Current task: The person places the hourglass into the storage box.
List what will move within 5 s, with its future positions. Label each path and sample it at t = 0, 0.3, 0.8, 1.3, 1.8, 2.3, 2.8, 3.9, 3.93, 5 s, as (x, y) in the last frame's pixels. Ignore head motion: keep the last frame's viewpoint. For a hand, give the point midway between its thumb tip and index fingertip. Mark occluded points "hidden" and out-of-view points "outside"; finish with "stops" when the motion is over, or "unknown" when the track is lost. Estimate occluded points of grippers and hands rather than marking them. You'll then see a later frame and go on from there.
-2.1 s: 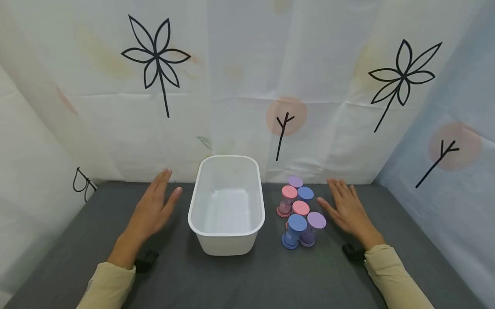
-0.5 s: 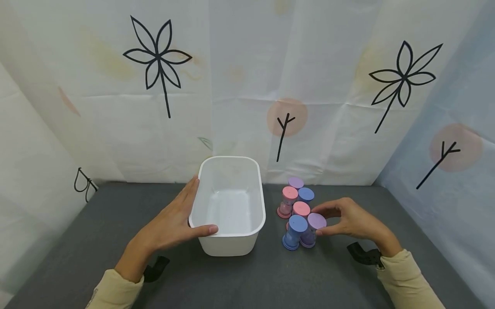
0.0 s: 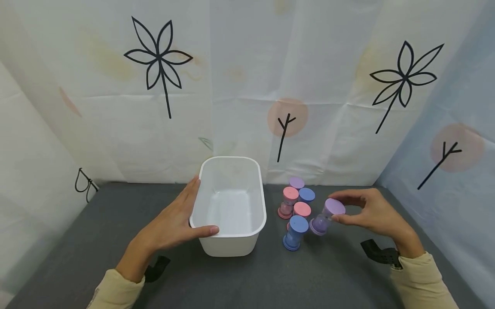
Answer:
purple hourglass: (326, 217) (335, 192) (274, 159) (222, 164) (214, 178) (218, 184) stops
right hand: (331, 210) (340, 183) (277, 146) (217, 150) (207, 165) (211, 173) (214, 177) (216, 155) (217, 154) (298, 189)

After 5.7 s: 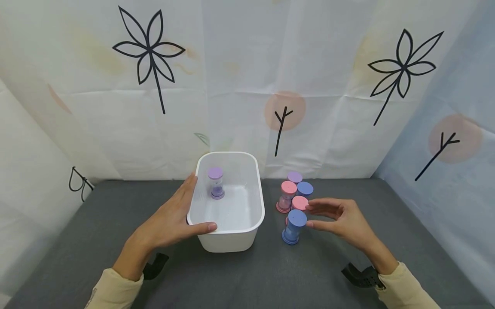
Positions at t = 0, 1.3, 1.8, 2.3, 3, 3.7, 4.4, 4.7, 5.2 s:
blue hourglass: (294, 227) (292, 228) (294, 191) (250, 162) (208, 172) (213, 192) (214, 198) stops
right hand: (309, 216) (292, 223) (297, 184) (251, 152) (203, 161) (205, 184) (208, 191) stops

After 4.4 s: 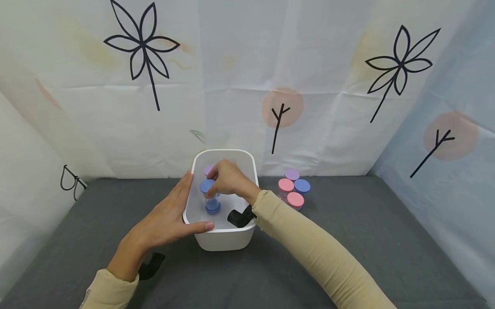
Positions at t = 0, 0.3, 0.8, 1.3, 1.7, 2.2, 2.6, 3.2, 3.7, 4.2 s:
right hand: (204, 190) (204, 190) (205, 188) (205, 177) (225, 169) (270, 175) (290, 183) (299, 192) (293, 198) (289, 204)

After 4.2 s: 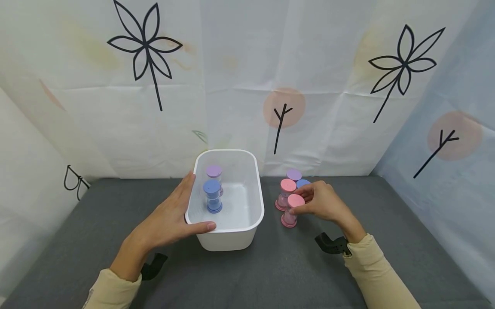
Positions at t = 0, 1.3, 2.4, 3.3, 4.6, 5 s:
pink hourglass: (292, 211) (279, 181) (214, 209) stops
right hand: (291, 204) (280, 171) (203, 200) (205, 201) (205, 192) (214, 190)

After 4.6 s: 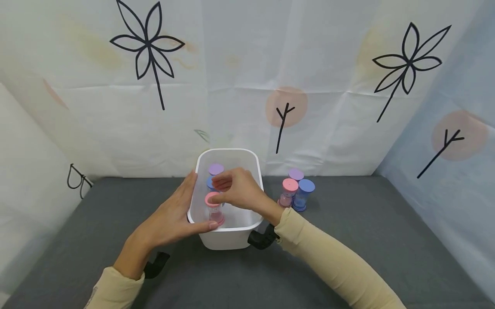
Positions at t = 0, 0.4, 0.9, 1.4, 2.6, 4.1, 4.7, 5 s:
blue hourglass: (303, 196) (303, 196) (303, 196) (303, 196) (302, 196) (313, 174) (294, 179) (285, 183)
right hand: (207, 191) (216, 189) (249, 189) (273, 179) (300, 185) (315, 165) (296, 172) (287, 176)

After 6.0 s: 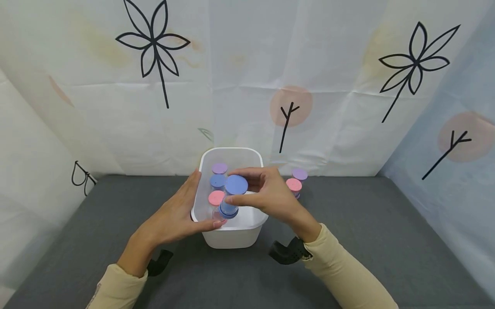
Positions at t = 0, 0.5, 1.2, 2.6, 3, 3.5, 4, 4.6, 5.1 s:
blue hourglass: (233, 197) (218, 212) (214, 216) stops
right hand: (225, 190) (208, 212) (208, 218) (259, 189) (279, 179) (303, 167) (307, 172) (301, 173) (296, 175)

